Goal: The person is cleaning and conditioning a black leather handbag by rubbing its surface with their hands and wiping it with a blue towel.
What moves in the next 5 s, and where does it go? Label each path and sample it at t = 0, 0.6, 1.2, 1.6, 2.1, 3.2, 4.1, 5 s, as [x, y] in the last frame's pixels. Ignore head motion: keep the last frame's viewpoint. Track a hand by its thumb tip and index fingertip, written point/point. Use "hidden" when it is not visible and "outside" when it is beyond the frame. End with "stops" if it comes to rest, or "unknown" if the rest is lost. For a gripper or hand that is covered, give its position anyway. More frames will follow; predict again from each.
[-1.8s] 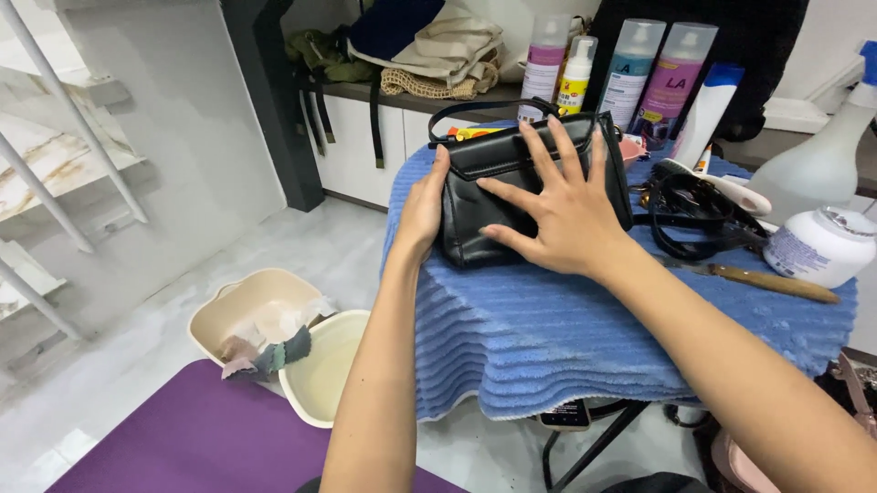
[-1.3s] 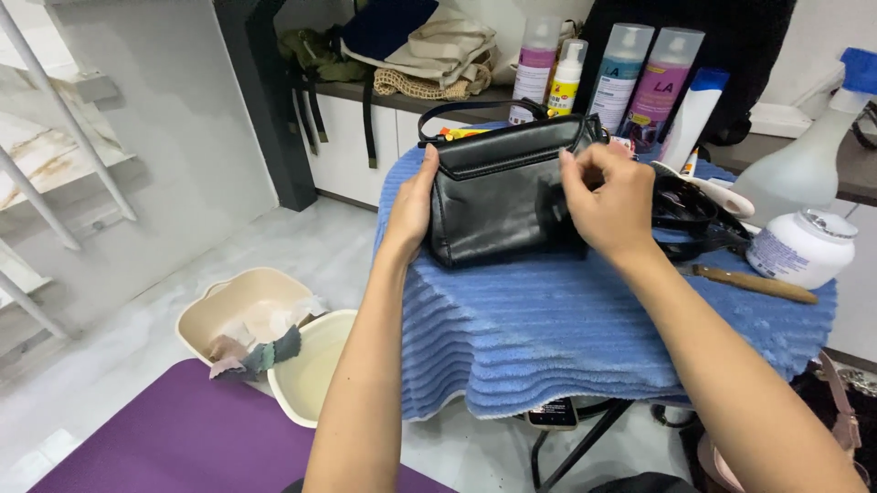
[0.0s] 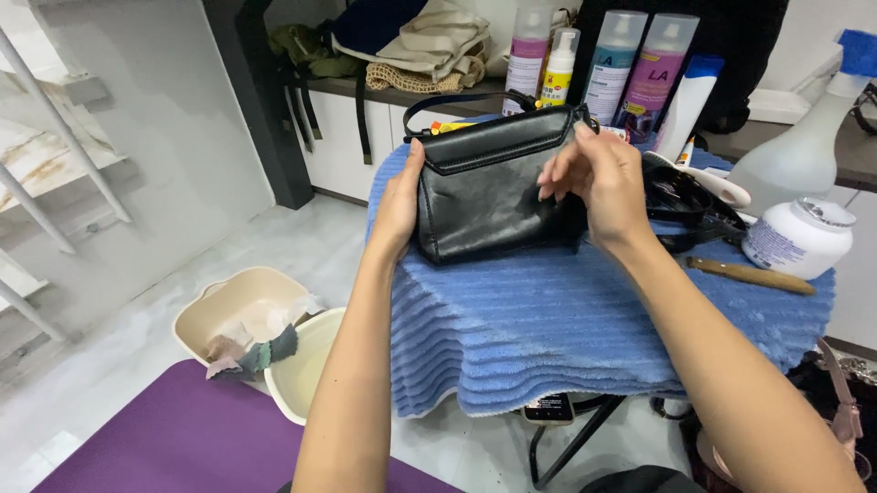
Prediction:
right hand: [580, 121]/[554, 176] [530, 161]/[527, 149] [518, 177]/[526, 174] [469, 267]/[463, 204] [472, 254]/[495, 173] [473, 332]/[465, 237] [466, 248]/[462, 178] [460, 251]/[459, 180]

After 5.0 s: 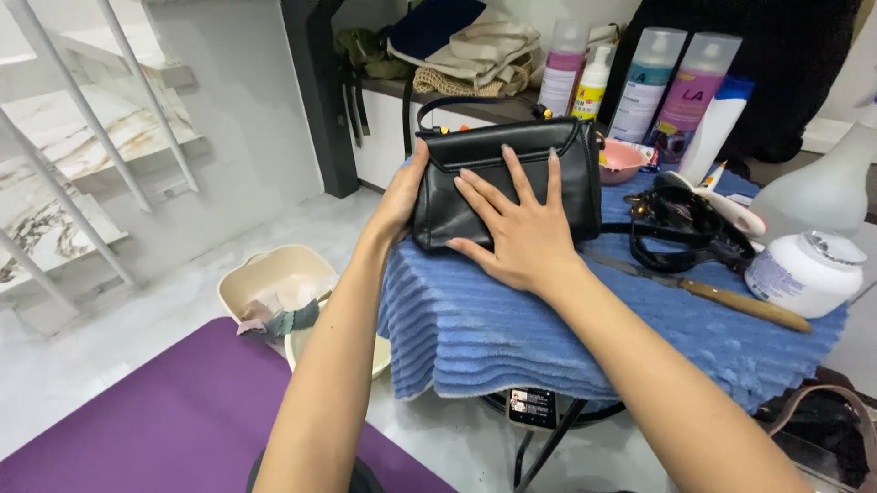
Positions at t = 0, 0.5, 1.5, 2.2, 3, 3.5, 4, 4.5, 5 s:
right hand: [451, 242]/[460, 177] [468, 227]/[517, 166] [471, 229]/[523, 163] [445, 261]/[492, 182] [428, 299]/[430, 234] [438, 258]/[498, 185] [425, 254]/[442, 182] [453, 227]/[520, 169] [472, 251]/[499, 196]

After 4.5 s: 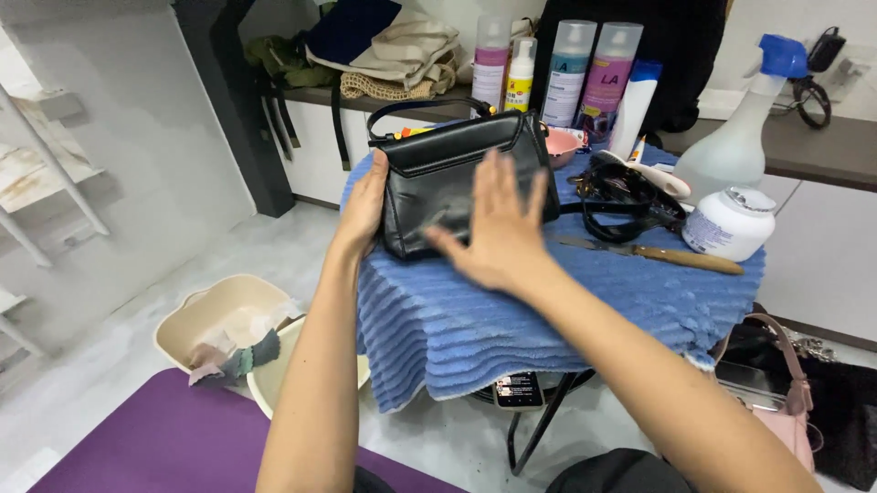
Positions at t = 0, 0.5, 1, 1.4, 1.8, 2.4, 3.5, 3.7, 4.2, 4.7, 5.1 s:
right hand: [422, 232]/[476, 166] [445, 253]/[460, 195] [411, 281]/[416, 214] [552, 130]/[552, 165] [546, 134]/[541, 134] [494, 156]/[518, 158] [443, 267]/[474, 187] [433, 279]/[425, 202] [448, 214]/[485, 136] [460, 213]/[510, 154] [442, 250]/[451, 188]

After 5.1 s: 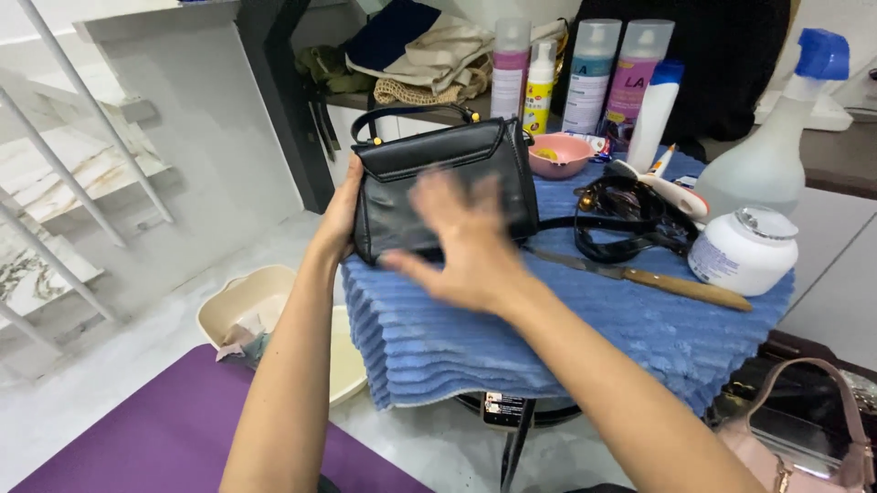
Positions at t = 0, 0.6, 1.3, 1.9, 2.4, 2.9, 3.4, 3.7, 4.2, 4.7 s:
right hand: [393, 255]/[417, 194] [432, 226]/[485, 162] [384, 317]/[386, 271] [408, 264]/[418, 206] [428, 284]/[434, 222] [394, 300]/[413, 232] [400, 277]/[420, 218] [342, 294]/[404, 220] [376, 293]/[435, 233] [437, 274]/[476, 208]

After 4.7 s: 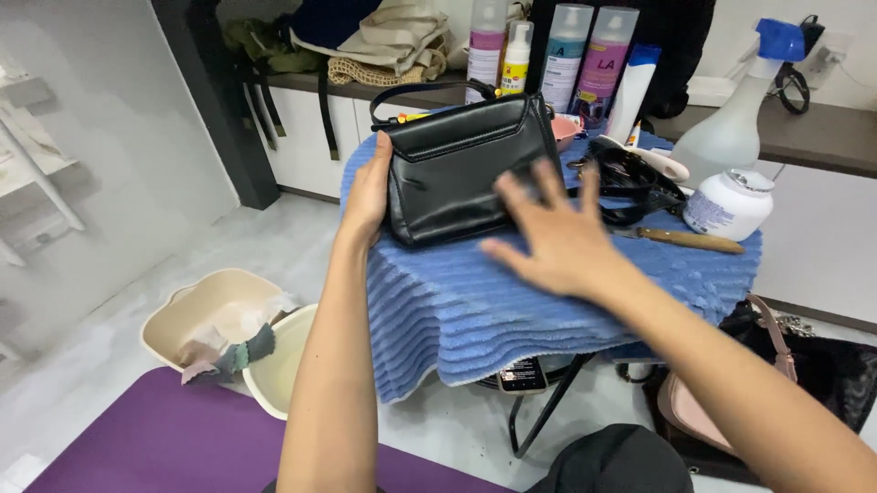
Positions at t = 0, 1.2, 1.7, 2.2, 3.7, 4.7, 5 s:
left hand: [397, 124]/[415, 148] [387, 130]/[401, 148] [393, 131]/[409, 146] [388, 130]/[408, 144] [384, 137]/[413, 144] [384, 141]/[412, 146] [392, 133]/[413, 145]
right hand: [481, 251]/[504, 184] [381, 231]/[412, 141] [458, 218]/[470, 149] [473, 187]/[476, 141] [481, 139]/[513, 70] [396, 201]/[434, 90] [437, 273]/[407, 224]

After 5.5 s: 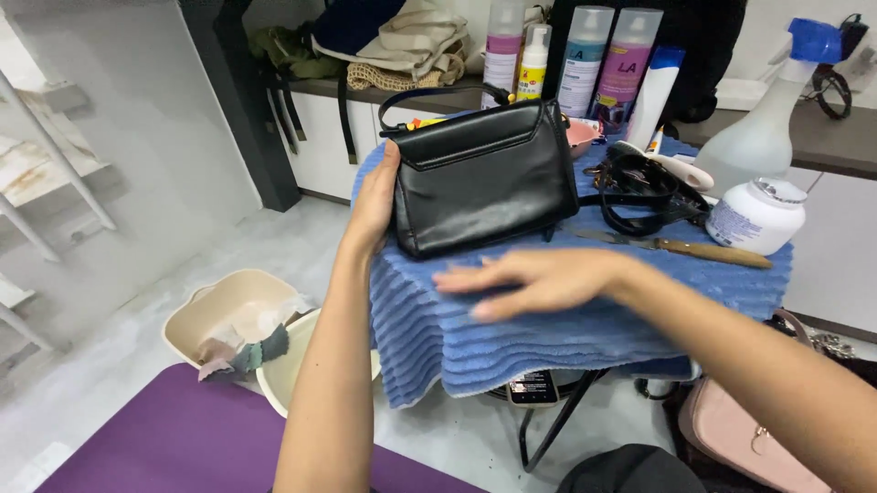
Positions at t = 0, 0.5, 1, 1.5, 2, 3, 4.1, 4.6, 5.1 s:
black leather handbag: [484, 178] [482, 178] [477, 182] [471, 182] [490, 144] [587, 87] [537, 120] [541, 130] [540, 132]
left hand: [404, 135]/[422, 149] [405, 131]/[419, 144] [406, 157]/[412, 147] [433, 192]/[415, 154] [501, 91]/[505, 73] [513, 157]/[472, 115] [480, 159]/[463, 125] [485, 162]/[463, 119] [486, 161]/[464, 117]
right hand: [471, 316]/[436, 291] [488, 278]/[465, 244] [598, 131]/[590, 185] [587, 136]/[589, 128] [650, 118]/[552, 116] [608, 118]/[599, 122] [733, 215]/[823, 223] [739, 220]/[815, 223] [755, 193]/[791, 187]

